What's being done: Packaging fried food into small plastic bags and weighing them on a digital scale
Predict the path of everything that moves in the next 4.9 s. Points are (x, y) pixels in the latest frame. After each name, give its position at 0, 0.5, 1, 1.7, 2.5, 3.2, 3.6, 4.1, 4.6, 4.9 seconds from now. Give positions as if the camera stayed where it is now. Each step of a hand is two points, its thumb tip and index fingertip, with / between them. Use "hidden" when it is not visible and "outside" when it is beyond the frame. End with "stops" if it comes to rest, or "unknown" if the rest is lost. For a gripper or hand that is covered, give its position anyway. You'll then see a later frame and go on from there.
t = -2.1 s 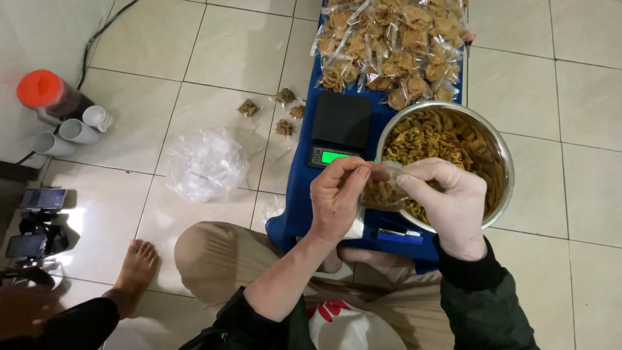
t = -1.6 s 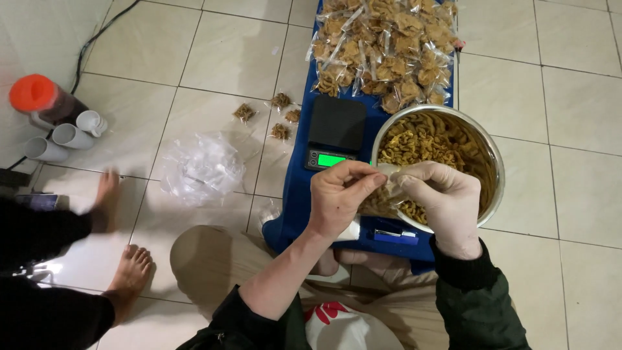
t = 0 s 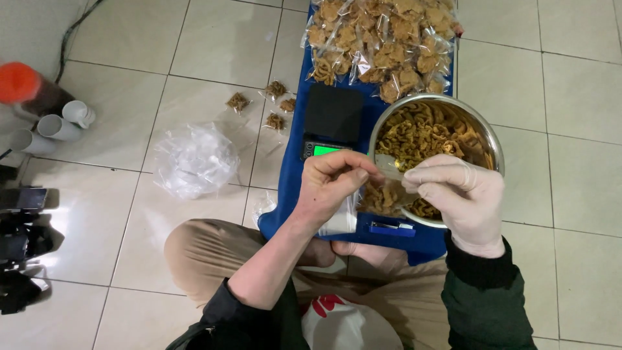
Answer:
small clear bag of fried snacks: (382, 193) (388, 187) (388, 190) (388, 192) (394, 196) (333, 200) (337, 209) (363, 212) hidden hidden
left hand: (370, 174)/(378, 172) (379, 174)/(385, 166) (377, 171)/(383, 169) (371, 175)/(383, 177) (387, 184)/(391, 179) (332, 184)/(338, 185) (337, 195)/(342, 195) (354, 203)/(361, 206) (361, 208)/(365, 212) (364, 211)/(361, 216)
right hand: (416, 191)/(414, 181) (410, 168)/(405, 167) (412, 168)/(408, 174) (408, 181)/(413, 179) (407, 178)/(412, 175) (387, 258)/(374, 241) (380, 247)/(388, 218) (395, 242)/(397, 211) (387, 234)/(385, 213) (385, 234)/(384, 213)

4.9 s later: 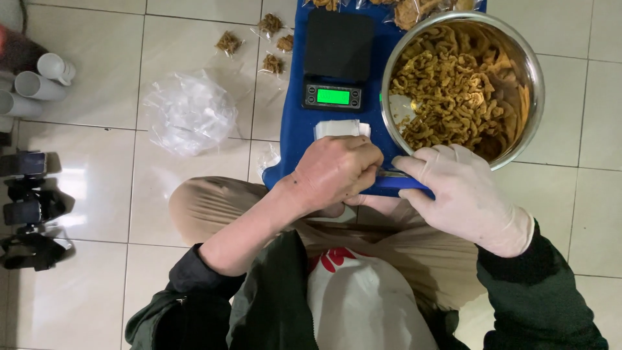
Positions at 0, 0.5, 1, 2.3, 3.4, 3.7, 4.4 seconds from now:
small clear bag of fried snacks: hidden hidden (365, 174) hidden (321, 38) outside hidden
blue stapler: (400, 182) (396, 179) (397, 176) (400, 170) (423, 165) (451, 153) (455, 124)
left hand: (374, 165)/(371, 170) (375, 168)/(372, 173) (363, 159)/(370, 160) (370, 160)/(373, 161) (292, 19)/(296, 21) outside outside
right hand: (398, 188)/(398, 165) (395, 185)/(399, 166) (398, 182)/(397, 162) (390, 180)/(391, 164) (397, 189)/(401, 162) (402, 192)/(403, 153) (392, 184)/(399, 156)

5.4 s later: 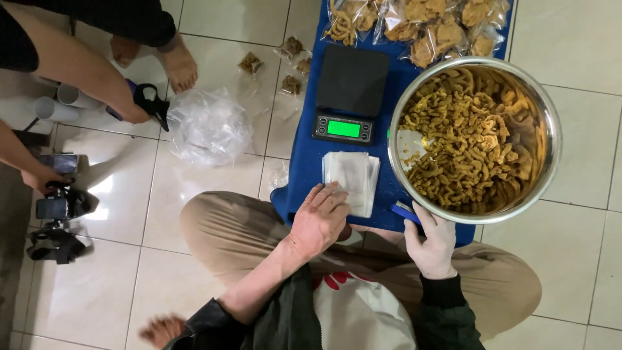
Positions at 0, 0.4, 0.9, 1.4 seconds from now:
left hand: (351, 209)/(349, 205) (343, 198)/(347, 196) (331, 197)/(331, 193) (300, 187)/(300, 187)
right hand: (409, 218)/(414, 201) (399, 223)/(411, 204) (376, 220)/(382, 195) (363, 182)/(362, 176)

